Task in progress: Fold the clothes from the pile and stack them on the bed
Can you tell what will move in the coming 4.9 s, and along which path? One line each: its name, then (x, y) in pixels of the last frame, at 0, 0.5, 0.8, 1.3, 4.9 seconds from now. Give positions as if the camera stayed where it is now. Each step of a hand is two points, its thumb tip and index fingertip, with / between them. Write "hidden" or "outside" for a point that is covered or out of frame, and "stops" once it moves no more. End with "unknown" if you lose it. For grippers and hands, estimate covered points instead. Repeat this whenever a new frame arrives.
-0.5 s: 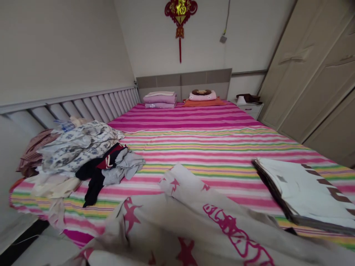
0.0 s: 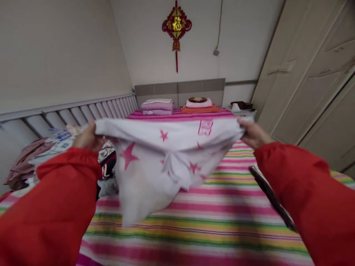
white T-shirt with pink stars: (166, 155) (183, 146) (183, 174) (183, 173) (185, 202)
right hand: (236, 120)/(232, 118) (251, 142)/(247, 140) (240, 192)/(238, 189) (240, 193)/(240, 195) (255, 248)/(253, 231)

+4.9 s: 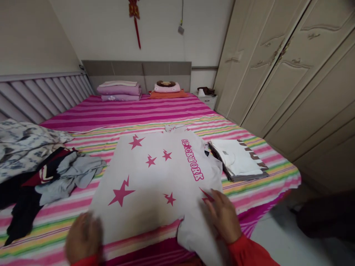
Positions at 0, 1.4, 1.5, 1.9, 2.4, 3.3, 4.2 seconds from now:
white T-shirt with pink stars: (158, 185) (161, 177) stops
right hand: (206, 202)/(206, 191) (184, 159)/(185, 152) (177, 162)/(176, 154) (193, 146)/(195, 142) (188, 150)/(189, 145) stops

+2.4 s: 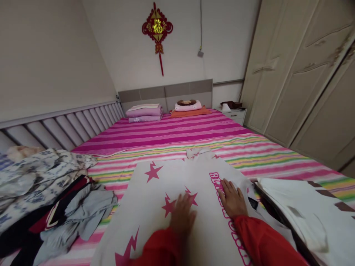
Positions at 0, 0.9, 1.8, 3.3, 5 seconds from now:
left hand: (191, 213)/(191, 199) (181, 174)/(180, 166) (159, 185)/(158, 177) (160, 186)/(158, 178) (153, 243)/(151, 224)
right hand: (219, 190)/(220, 181) (220, 192)/(221, 181) (220, 190)/(220, 181) (229, 189)/(231, 181) (232, 234)/(227, 217)

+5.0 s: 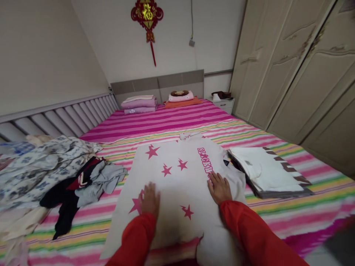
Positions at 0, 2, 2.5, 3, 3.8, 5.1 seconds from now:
white T-shirt with pink stars: (177, 188) (180, 193) (181, 198) (177, 176) (177, 174) (177, 172)
right hand: (210, 181)/(208, 174) outside unknown

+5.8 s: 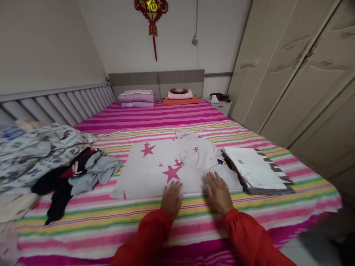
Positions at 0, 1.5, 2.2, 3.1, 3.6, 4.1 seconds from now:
white T-shirt with pink stars: (173, 166) (173, 166) (173, 168) (165, 181) stops
left hand: (177, 196)/(181, 185) (145, 173)/(144, 167) (117, 186)/(113, 188) unknown
right hand: (209, 185)/(206, 175) (201, 183)/(202, 174) (207, 193)/(201, 181) (223, 201)/(214, 195) (214, 178)/(216, 177) (201, 185)/(202, 173)

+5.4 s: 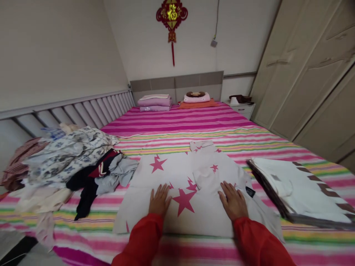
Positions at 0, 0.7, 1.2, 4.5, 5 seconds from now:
white T-shirt with pink stars: (186, 192) (189, 188) hidden (184, 204) (187, 201)
left hand: (168, 196)/(169, 187) (187, 151)/(185, 150) unknown
right hand: (221, 192)/(220, 183) (219, 193)/(219, 182) (218, 193)/(219, 182) (232, 166)/(237, 171) (235, 161)/(237, 165)

